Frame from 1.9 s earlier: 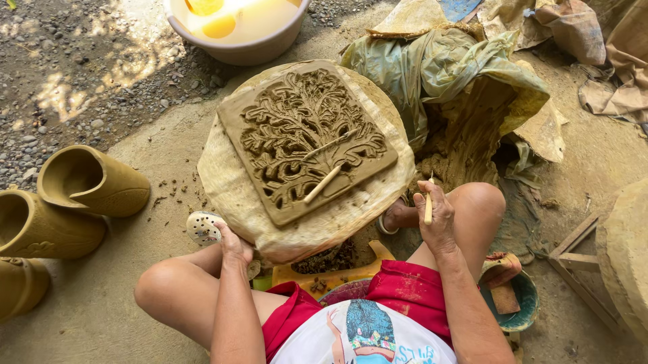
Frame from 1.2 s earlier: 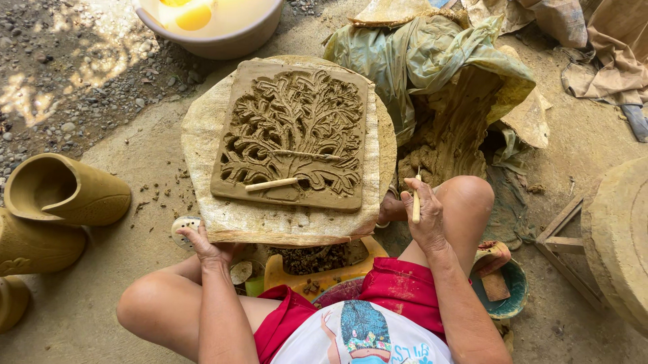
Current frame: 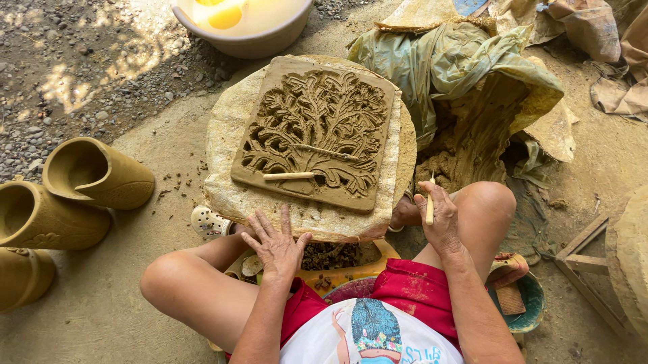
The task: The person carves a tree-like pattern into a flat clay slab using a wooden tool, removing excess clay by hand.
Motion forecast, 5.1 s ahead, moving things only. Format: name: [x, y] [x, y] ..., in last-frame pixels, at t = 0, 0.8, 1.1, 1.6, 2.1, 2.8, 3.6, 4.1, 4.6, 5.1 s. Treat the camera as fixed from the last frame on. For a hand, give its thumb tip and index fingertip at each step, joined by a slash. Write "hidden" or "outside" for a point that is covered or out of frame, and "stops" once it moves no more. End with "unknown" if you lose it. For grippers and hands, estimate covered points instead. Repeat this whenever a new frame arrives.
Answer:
carved clay slab: [316, 134] [306, 133] [310, 142] [306, 145] [317, 160] [311, 156] [300, 158] [309, 151] [310, 161] [304, 159]
round turntable covered with sackcloth: [310, 150] [301, 150] [300, 156] [301, 156] [312, 171] [297, 170] [288, 164] [300, 159] [298, 168] [296, 166]
wooden-handled carving knife: [430, 203] [414, 128] [407, 128] [402, 128] [406, 130] [399, 129] [408, 129] [418, 119] [413, 103] [365, 141]
left hand: [310, 233]/[283, 204] [235, 157]/[213, 136] [225, 162]/[207, 143] [224, 151]/[200, 129] [227, 127]/[203, 109] [286, 153]/[280, 121] [212, 131]/[183, 125] [216, 130]/[186, 123] [205, 141]/[187, 141] [205, 131]/[190, 134]
right hand: [415, 195]/[422, 183] [401, 120]/[404, 113] [395, 122]/[401, 120] [392, 124]/[398, 120] [393, 128]/[401, 124] [386, 129]/[393, 123] [397, 127]/[405, 126] [404, 114]/[412, 112] [398, 98]/[404, 94] [349, 145]/[346, 139]

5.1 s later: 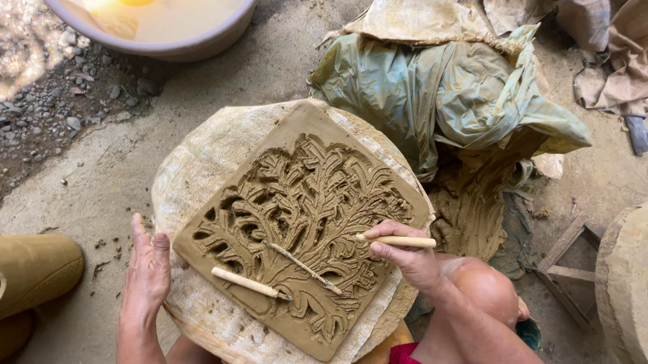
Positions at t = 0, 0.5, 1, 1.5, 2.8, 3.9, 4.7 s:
carved clay slab: [302, 231] [294, 228] [304, 230] [310, 233] [317, 232] [309, 236] [311, 235]
round turntable covered with sackcloth: [292, 238] [281, 233] [288, 229] [291, 229] [302, 228] [291, 230] [299, 228]
wooden-handled carving knife: [394, 241] [406, 224] [406, 223] [412, 219] [371, 248] [373, 236] [364, 243]
thin clay-covered modelling stick: [306, 268] [292, 271] [282, 265] [188, 289] [147, 287] stops
left hand: [162, 236]/[132, 217] [284, 271]/[295, 256] [289, 274]/[298, 263] [203, 259]/[179, 240] [196, 236]/[178, 235] [274, 248]/[275, 248] [176, 238]/[158, 220]
right hand: [374, 247]/[367, 234] [387, 228]/[382, 215] [385, 228]/[379, 212] [394, 221]/[388, 208] [359, 248]/[353, 243] [359, 233]/[352, 228] [350, 246]/[347, 243]

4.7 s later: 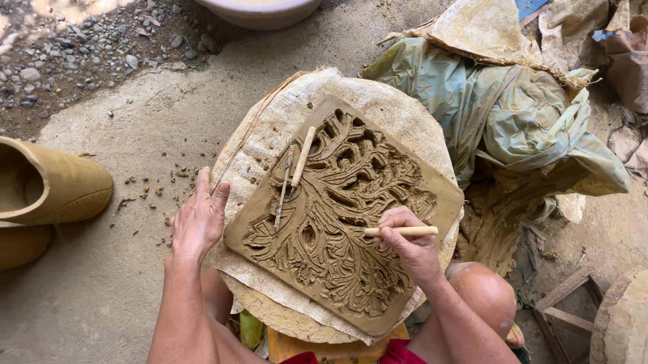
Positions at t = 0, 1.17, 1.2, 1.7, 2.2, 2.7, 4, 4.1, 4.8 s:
carved clay slab: [343, 216] [345, 208] [345, 208] [344, 212] [341, 213] [338, 211] [334, 206] stops
round turntable covered with sackcloth: [332, 207] [326, 207] [327, 207] [324, 207] [321, 205] [320, 204] [318, 206] stops
wooden-handled carving knife: [399, 232] [386, 244] [387, 244] [384, 247] [382, 244] [384, 240] [385, 252] [385, 252] [396, 232]
left hand: [223, 186]/[199, 169] [200, 210]/[195, 180] [198, 207]/[193, 182] [202, 194]/[196, 177] [203, 193]/[200, 177] [200, 188]/[202, 166] [190, 201]/[188, 187] [190, 204]/[189, 189] [201, 197]/[191, 173]
right hand: [385, 231]/[382, 228] [373, 241]/[372, 237] [373, 241]/[372, 237] [370, 242]/[372, 240] [368, 240]/[370, 238] [371, 235]/[373, 237] [372, 243]/[375, 243] [372, 244]/[375, 244] [382, 224]/[383, 231]

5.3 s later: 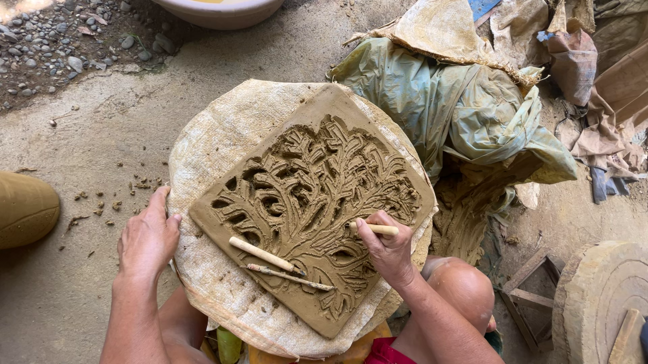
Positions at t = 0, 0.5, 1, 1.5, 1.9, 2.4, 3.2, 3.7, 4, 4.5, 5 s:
wooden-handled carving knife: [372, 227] [375, 222] [378, 227] [375, 212] [376, 209] [399, 210] [388, 232] [375, 229] [370, 225] [365, 227] [361, 233]
left hand: [177, 217]/[167, 191] [179, 220]/[174, 195] [180, 221]/[175, 199] [181, 223]/[175, 200] [181, 223]/[176, 200] [174, 198]/[157, 182] [304, 230]/[299, 227] [176, 214]/[158, 196] [183, 216]/[163, 198] [171, 215]/[160, 206] [174, 218]/[176, 233]
right hand: [358, 220]/[363, 233] [363, 216]/[372, 233] [364, 218]/[367, 233] [363, 207]/[373, 228] [365, 203]/[374, 220] [392, 203]/[391, 212] [384, 243]/[381, 234] [362, 228]/[364, 229] [355, 223]/[361, 228] [350, 225]/[361, 231] [346, 229]/[359, 239]

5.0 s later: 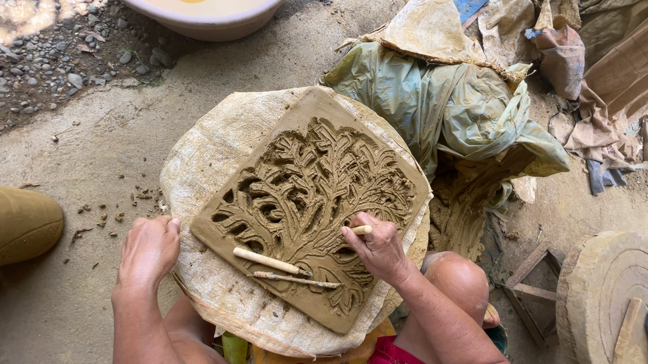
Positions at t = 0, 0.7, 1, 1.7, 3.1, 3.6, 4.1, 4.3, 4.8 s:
wooden-handled carving knife: [357, 231] [374, 233] [370, 227] [370, 235] [364, 213] [367, 210] [374, 205] [387, 204] [370, 237]
left hand: [175, 225]/[177, 241] [172, 221]/[166, 223] [173, 220]/[165, 220] [174, 223]/[170, 219] [171, 221]/[165, 220] [171, 221]/[167, 218] [169, 222]/[167, 222] [190, 201]/[175, 195] [326, 240]/[324, 226]
right hand: [343, 227]/[356, 237] [361, 230]/[363, 230] [355, 225]/[363, 232] [358, 233]/[357, 238] [350, 208]/[356, 223] [355, 202]/[360, 219] [365, 195]/[367, 211] [380, 200]/[376, 204] [363, 252]/[359, 242]

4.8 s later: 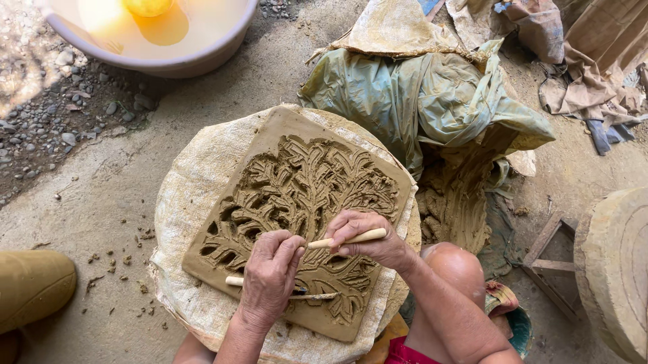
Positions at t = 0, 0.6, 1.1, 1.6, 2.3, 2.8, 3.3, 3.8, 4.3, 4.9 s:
carved clay slab: [300, 223] [300, 223] [300, 223] [300, 223] [300, 223] [310, 211] [309, 198] [304, 203] [299, 202] [294, 207]
round turntable covered with sackcloth: [286, 236] [286, 236] [286, 236] [286, 236] [286, 236] [301, 228] [298, 219] [297, 223] [288, 225] [283, 224]
wooden-handled carving knife: [345, 239] [374, 207] [363, 221] [353, 243] [429, 186] [424, 220] [393, 213] [398, 203] [391, 187] [382, 180]
left hand: [305, 248]/[300, 235] [258, 235]/[254, 237] [231, 230]/[231, 230] [315, 254]/[309, 253] outside/[301, 358] outside/[332, 360] [224, 246]/[197, 223] [206, 249]/[203, 222] [190, 229]/[198, 209] [183, 197]/[176, 185]
right hand: [340, 254]/[334, 245] [364, 211]/[360, 208] [349, 222]/[353, 216] [346, 260]/[347, 250] [428, 185]/[425, 179] [411, 212]/[408, 206] [387, 209]/[391, 196] [387, 195]/[387, 186] [382, 182]/[381, 175] [371, 174]/[371, 167]

